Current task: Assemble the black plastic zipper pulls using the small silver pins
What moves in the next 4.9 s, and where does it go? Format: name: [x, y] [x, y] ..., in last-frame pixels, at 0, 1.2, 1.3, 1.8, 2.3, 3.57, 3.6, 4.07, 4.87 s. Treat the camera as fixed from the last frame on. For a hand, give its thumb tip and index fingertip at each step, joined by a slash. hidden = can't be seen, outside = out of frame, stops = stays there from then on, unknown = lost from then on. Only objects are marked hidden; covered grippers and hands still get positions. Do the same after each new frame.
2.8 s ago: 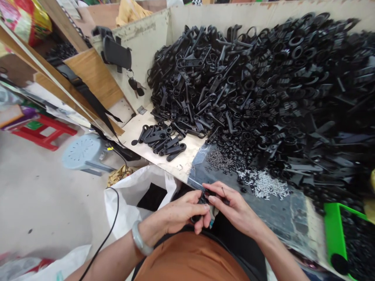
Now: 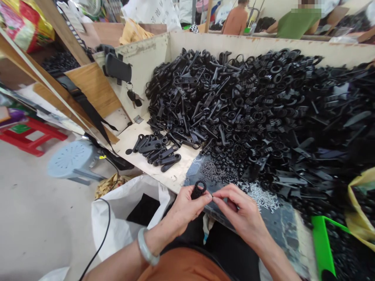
black plastic zipper pull: [198, 191] [204, 203] [205, 202] [204, 200] [202, 197] [203, 196] [203, 196] [203, 195] [202, 192]
left hand: [215, 194]/[207, 197] [207, 224]/[209, 212] [205, 223]/[209, 213] [209, 208]/[210, 210] [208, 199]/[207, 204] [212, 196]/[208, 203] [212, 196]/[208, 202] [212, 194]/[207, 202] [210, 194]/[205, 199]
right hand: [216, 197]/[212, 199] [213, 204]/[209, 203] [213, 204]/[209, 204] [214, 206]/[208, 208] [221, 207]/[213, 192] [225, 211]/[209, 198] [225, 211]/[210, 198] [226, 214]/[209, 197] [220, 206]/[206, 196]

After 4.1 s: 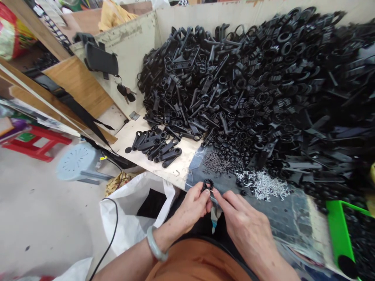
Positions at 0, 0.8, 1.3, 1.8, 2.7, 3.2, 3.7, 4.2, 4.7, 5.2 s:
black plastic zipper pull: [207, 188] [205, 185] [205, 186] [205, 186] [205, 185] [205, 184] [204, 185] [193, 174] [213, 181] [209, 184]
black plastic ring piece: hidden hidden hidden hidden hidden hidden hidden [282, 169] [253, 176] [217, 190]
left hand: [216, 187]/[211, 195] [214, 187]/[210, 192] [213, 185]/[210, 193] [214, 185]/[209, 191] [213, 184]/[209, 193] [213, 184]/[208, 193] [215, 190]/[207, 193] [202, 173]/[201, 173] [220, 181]/[223, 179] [217, 180]/[215, 176]
right hand: [232, 206]/[214, 190] [225, 198]/[211, 189] [229, 198]/[215, 193] [227, 196]/[212, 188] [229, 200]/[213, 187] [227, 197]/[212, 191] [201, 186]/[200, 181] [275, 170]/[275, 169] [260, 180]/[257, 187] [227, 195]/[220, 191]

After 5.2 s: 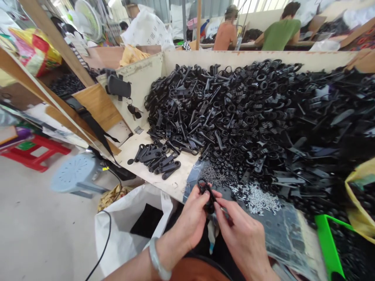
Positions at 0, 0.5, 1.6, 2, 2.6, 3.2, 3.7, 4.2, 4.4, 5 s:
black plastic zipper pull: [206, 195] [207, 194] [208, 195] [205, 220] [153, 153] [152, 156] stops
black plastic zipper pull: hidden hidden hidden hidden hidden [207, 165] [190, 170] [200, 175] [211, 184] [224, 207]
black ribbed plastic ring: hidden hidden hidden hidden hidden hidden [211, 160] [207, 173] [223, 188] [230, 205]
left hand: [212, 191]/[211, 187] [216, 196]/[216, 190] [216, 194]/[217, 192] [209, 229]/[210, 224] [162, 157]/[163, 152] [197, 161]/[204, 164] [193, 158]/[199, 163] [206, 165]/[210, 168] [219, 177]/[219, 177] [227, 202]/[236, 202]
right hand: [221, 205]/[216, 202] [222, 210]/[217, 204] [217, 213]/[215, 200] [199, 218]/[209, 221] [219, 152]/[217, 154] [207, 167]/[210, 157] [213, 158]/[213, 162] [209, 174]/[208, 179] [218, 190]/[219, 190] [236, 207]/[229, 191]

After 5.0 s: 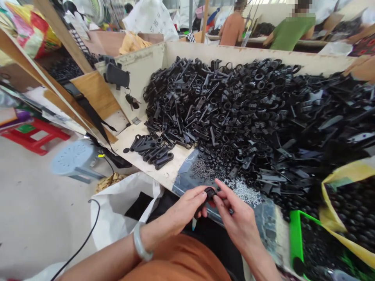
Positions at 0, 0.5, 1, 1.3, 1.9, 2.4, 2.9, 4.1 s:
black plastic zipper pull: [207, 196] [205, 199] [202, 203] [201, 205] [184, 203] [196, 190] [194, 194] [185, 179]
left hand: [210, 192]/[219, 193] [212, 203]/[215, 202] [207, 207]/[211, 205] [204, 209]/[211, 209] [186, 208]/[188, 202] [203, 196]/[203, 181] [204, 194]/[199, 193] [193, 178]/[190, 185]
right hand: [217, 197]/[213, 183] [215, 200]/[214, 198] [211, 209]/[207, 206] [210, 211]/[205, 204] [188, 203]/[182, 195] [202, 189]/[201, 184] [204, 186]/[199, 182] [206, 178]/[206, 181]

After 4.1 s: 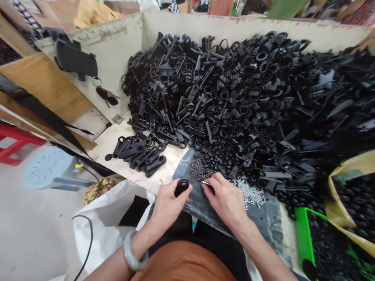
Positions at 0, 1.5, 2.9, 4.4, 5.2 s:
black plastic zipper pull: [181, 187] [192, 205] [181, 193] [184, 201] [188, 199]
small silver pin: [206, 183] [207, 196] [213, 187] [195, 191] [198, 189]
left hand: [190, 186]/[187, 194] [207, 194]/[197, 206] [195, 187]/[191, 196] [195, 189]/[191, 196] [200, 188]/[198, 197]
right hand: [205, 182]/[205, 186] [210, 199]/[206, 198] [214, 188]/[210, 188] [199, 195]/[194, 193] [202, 192]/[199, 191]

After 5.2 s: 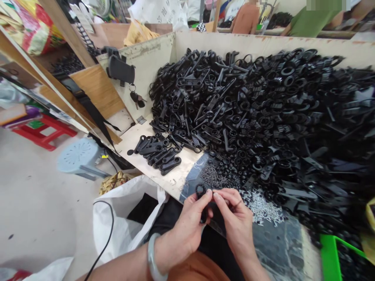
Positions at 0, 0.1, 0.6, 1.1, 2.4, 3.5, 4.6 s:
black plastic zipper pull: [202, 200] [201, 200] [200, 209] [203, 208] [208, 205] [205, 197] [204, 195]
left hand: [215, 191]/[211, 199] [214, 190]/[211, 199] [213, 193]/[210, 202] [214, 196]/[212, 202] [213, 223]/[213, 213] [209, 199]/[209, 206] [210, 196]/[208, 201]
right hand: [216, 196]/[212, 194] [216, 196]/[212, 193] [216, 201]/[212, 196] [217, 202]/[214, 197] [217, 206]/[214, 202] [221, 206]/[211, 195] [222, 210]/[208, 201]

